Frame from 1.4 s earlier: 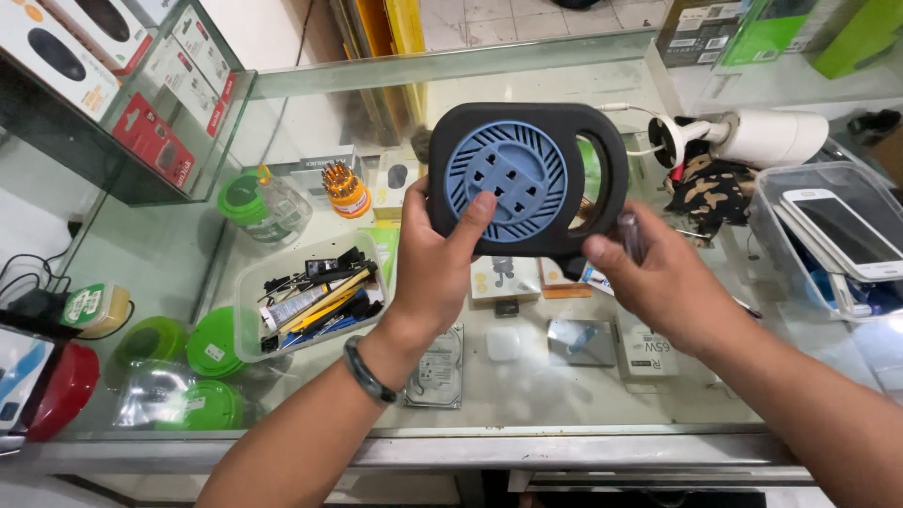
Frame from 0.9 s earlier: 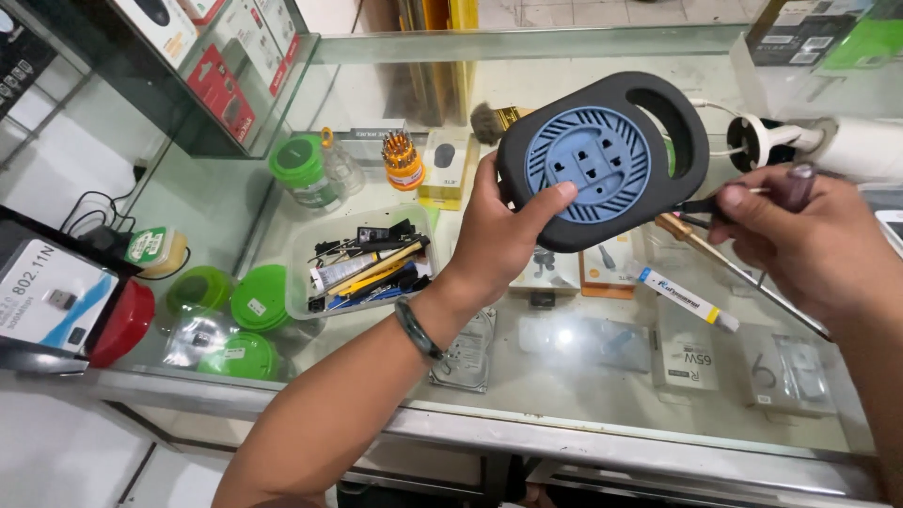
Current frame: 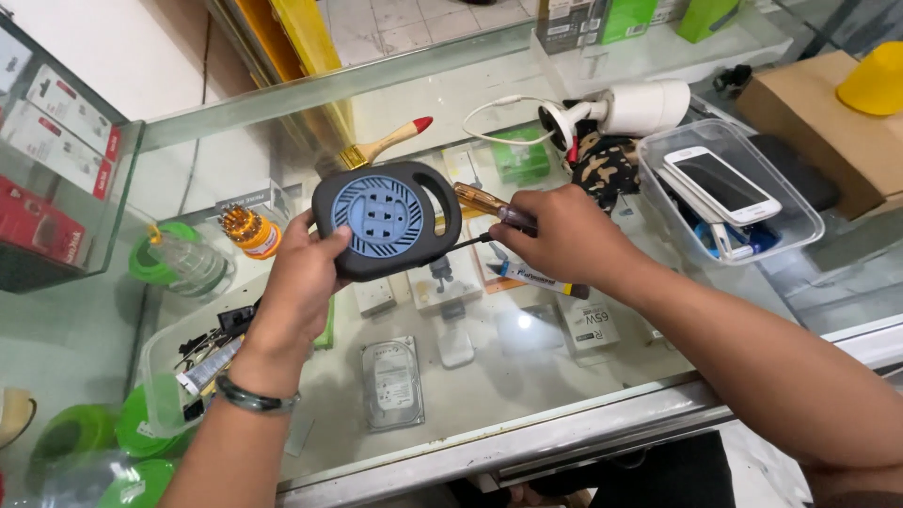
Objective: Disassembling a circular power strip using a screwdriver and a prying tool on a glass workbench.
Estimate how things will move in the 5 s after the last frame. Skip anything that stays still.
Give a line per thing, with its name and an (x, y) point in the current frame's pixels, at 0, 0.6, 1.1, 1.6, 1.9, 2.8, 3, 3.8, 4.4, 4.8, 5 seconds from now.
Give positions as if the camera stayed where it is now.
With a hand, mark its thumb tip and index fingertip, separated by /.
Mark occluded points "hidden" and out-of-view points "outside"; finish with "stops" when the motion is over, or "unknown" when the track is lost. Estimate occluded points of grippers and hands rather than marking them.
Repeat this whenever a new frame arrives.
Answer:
black and blue round power strip reel: (384, 217) (412, 247) (415, 260) (433, 216) (435, 222) (393, 206) (376, 198) (419, 214) (407, 216) (363, 238) (382, 245)
small screwdriver with red and clear handle: (514, 216) (513, 228) (498, 240) (600, 351) (527, 302) (491, 236) (487, 223) (519, 224) (505, 223) (484, 207) (530, 185)
left hand: (348, 223)/(325, 208) (443, 311)/(393, 196) (443, 313)/(398, 210) (452, 301)/(393, 184) (459, 285)/(405, 196) (437, 253)/(358, 186) (415, 239)/(341, 179) (410, 233)/(338, 209) (373, 219)/(336, 201) (344, 214)/(305, 208) (360, 232)/(295, 190)
right hand: (502, 230)/(516, 229) (509, 238)/(506, 218) (500, 234)/(487, 220) (622, 403)/(635, 344) (549, 344)/(567, 311) (506, 235)/(501, 235) (516, 221)/(500, 216) (501, 264)/(484, 236) (496, 238)/(476, 223) (498, 225)/(498, 210) (566, 187)/(560, 176)

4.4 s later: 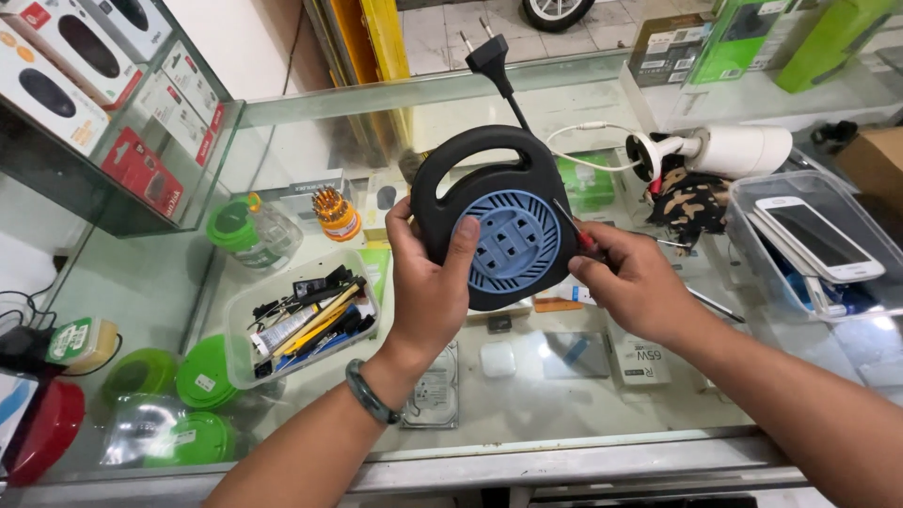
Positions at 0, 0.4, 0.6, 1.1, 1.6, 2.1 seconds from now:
black and blue round power strip reel: (495, 222) (437, 237) (458, 245) (456, 237) (460, 233) (479, 274)
small screwdriver with red and clear handle: (587, 243) (571, 224) (620, 210) (731, 176) (596, 260) (561, 298)
left hand: (470, 218)/(431, 196) (427, 211)/(387, 200) (442, 229)/(389, 181) (517, 306)/(478, 231) (493, 243)/(445, 206) (495, 285)/(456, 247)
right hand: (576, 256)/(557, 239) (584, 243)/(584, 229) (656, 217)/(650, 205) (718, 188)/(724, 185) (580, 263)/(572, 256) (535, 319)/(542, 286)

